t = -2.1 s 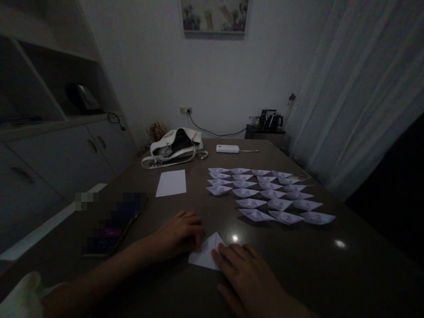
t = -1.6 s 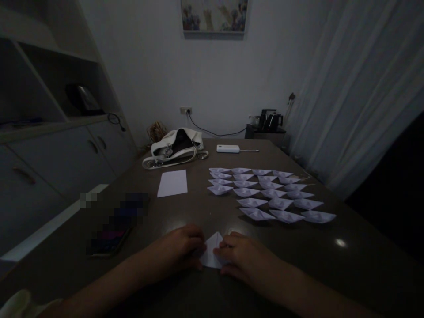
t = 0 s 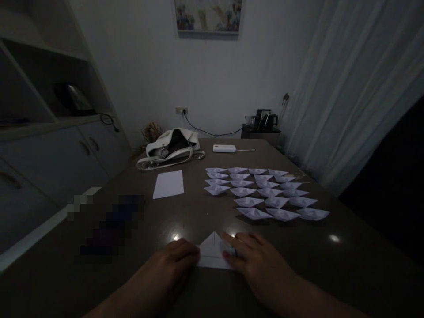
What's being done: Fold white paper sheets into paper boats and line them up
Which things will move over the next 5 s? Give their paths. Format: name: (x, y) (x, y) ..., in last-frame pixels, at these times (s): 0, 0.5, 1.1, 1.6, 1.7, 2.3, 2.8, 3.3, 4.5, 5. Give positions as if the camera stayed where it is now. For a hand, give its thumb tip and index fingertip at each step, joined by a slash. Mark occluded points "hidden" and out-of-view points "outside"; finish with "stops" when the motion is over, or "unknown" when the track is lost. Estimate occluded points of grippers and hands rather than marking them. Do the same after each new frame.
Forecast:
folded white paper boat: (215, 253) (213, 252) (220, 258) (218, 244) (219, 245) (218, 243) (223, 237) (224, 229) (220, 234) (218, 231)
left hand: (191, 265)/(206, 265) (197, 251)/(198, 251) (202, 260)/(211, 264) (205, 249)/(209, 242) (204, 249)/(211, 246) (211, 251)/(210, 256) (219, 227)/(217, 238) (215, 222)/(209, 240) (228, 243)/(225, 225) (228, 238)/(222, 221)
right hand: (235, 265)/(222, 256) (230, 254)/(227, 245) (230, 260)/(228, 265) (231, 248)/(227, 242) (232, 248)/(227, 245) (226, 258)/(221, 252) (222, 226)/(225, 231) (230, 215)/(239, 228) (220, 233)/(236, 226) (219, 229)/(226, 227)

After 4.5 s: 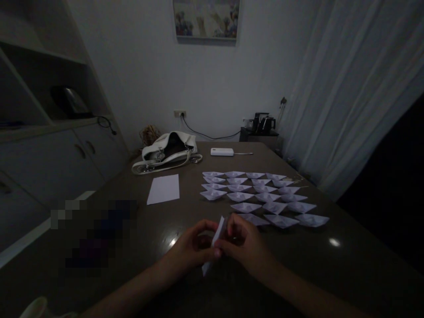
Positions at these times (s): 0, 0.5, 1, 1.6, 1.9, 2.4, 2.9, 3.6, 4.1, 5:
folded white paper boat: (215, 243) (213, 240) (212, 241) (221, 239) (217, 241) (218, 247) (220, 264) (215, 242) (223, 254) (216, 245)
left hand: (223, 253)/(220, 233) (223, 248)/(217, 228) (221, 250)/(217, 230) (218, 252)/(224, 230) (211, 240)/(220, 228) (214, 243)/(215, 235) (218, 259)/(214, 257) (213, 226)/(214, 222) (217, 235)/(218, 229) (215, 242)/(220, 240)
right hand: (215, 243)/(232, 235) (214, 237)/(222, 235) (213, 242)/(217, 238) (219, 243)/(220, 231) (222, 231)/(222, 227) (227, 238)/(213, 235) (227, 247)/(213, 256) (221, 238)/(211, 234) (220, 230)/(223, 237) (217, 236)/(221, 239)

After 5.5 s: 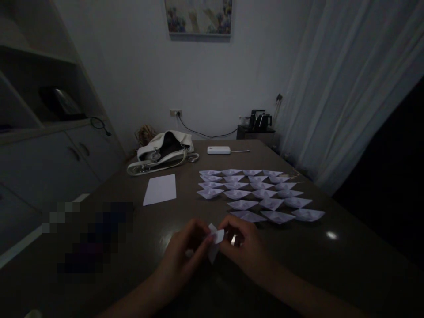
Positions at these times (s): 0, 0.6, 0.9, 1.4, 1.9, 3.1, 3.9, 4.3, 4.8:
folded white paper boat: (213, 242) (209, 241) (212, 245) (212, 240) (215, 245) (213, 257) stops
left hand: (213, 238)/(212, 237) (215, 239)/(211, 240) (215, 237)/(208, 236) (212, 231)/(209, 226) (212, 231)/(206, 240) (204, 250)/(208, 252) (202, 253)/(203, 259) (201, 248)/(198, 254) (198, 250)/(198, 251)
right hand: (216, 241)/(218, 239) (211, 243)/(221, 254) (211, 247)/(211, 239) (213, 232)/(225, 243) (216, 227)/(219, 241) (223, 251)/(223, 249) (222, 257)/(221, 259) (220, 247)/(221, 248) (220, 246)/(224, 239)

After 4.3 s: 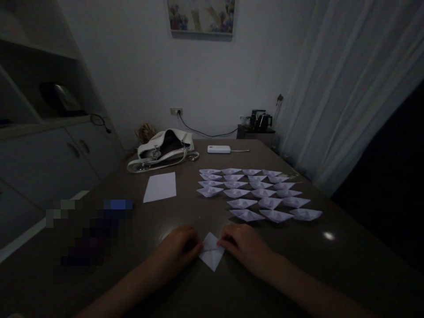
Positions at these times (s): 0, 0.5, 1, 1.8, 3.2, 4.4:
folded white paper boat: (212, 252) (211, 252) (210, 251) (212, 252) (210, 247) (213, 241)
left hand: (201, 245)/(198, 251) (198, 247)/(197, 248) (200, 250)/(208, 257) (207, 252)/(203, 246) (207, 250)/(204, 249) (203, 247)/(206, 248)
right hand: (219, 244)/(220, 245) (218, 243)/(223, 237) (216, 249)/(215, 251) (226, 244)/(217, 242) (217, 248)/(215, 251) (215, 243)/(214, 243)

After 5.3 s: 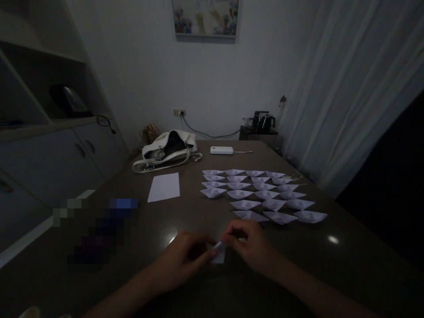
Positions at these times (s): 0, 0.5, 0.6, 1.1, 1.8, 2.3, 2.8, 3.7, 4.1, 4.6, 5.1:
folded white paper boat: (219, 251) (210, 243) (213, 245) (213, 244) (216, 242) (211, 240) (212, 240) (216, 245) (209, 222) (210, 221) (214, 236)
left hand: (216, 250)/(212, 259) (213, 233)/(211, 254) (216, 238)/(216, 245) (218, 246)/(216, 234) (212, 240)/(221, 229) (218, 245)/(211, 238) (215, 237)/(207, 242) (213, 239)/(212, 246) (198, 216)/(194, 219) (195, 213)/(192, 218) (211, 242)/(211, 243)
right hand: (219, 237)/(225, 245) (215, 241)/(218, 246) (218, 241)/(218, 247) (213, 240)/(216, 240) (220, 241)/(216, 233) (220, 241)/(212, 245) (211, 246)/(219, 259) (216, 239)/(216, 246) (227, 221)/(226, 224) (228, 217)/(229, 222) (223, 231)/(223, 234)

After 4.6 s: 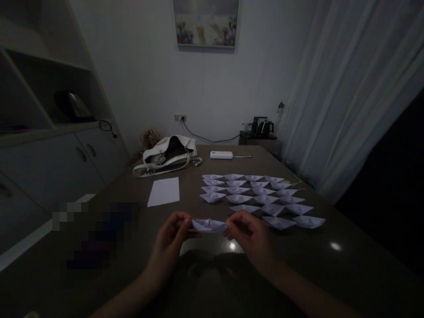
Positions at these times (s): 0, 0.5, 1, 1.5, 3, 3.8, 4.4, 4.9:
folded white paper boat: (209, 226) (213, 241) (208, 239) (211, 233) (215, 252) (210, 257) (207, 257) (212, 256)
left hand: (194, 218)/(192, 222) (210, 247)/(211, 249) (205, 238)/(202, 233) (210, 240)/(212, 234) (224, 258)/(216, 275) (215, 254)/(212, 254) (217, 249)/(209, 255) (213, 241)/(208, 256)
right hand: (227, 222)/(228, 227) (222, 236)/(222, 239) (221, 231)/(223, 234) (219, 230)/(222, 227) (221, 228)/(223, 249) (214, 245)/(210, 242) (210, 266)/(212, 238) (213, 253)/(214, 237)

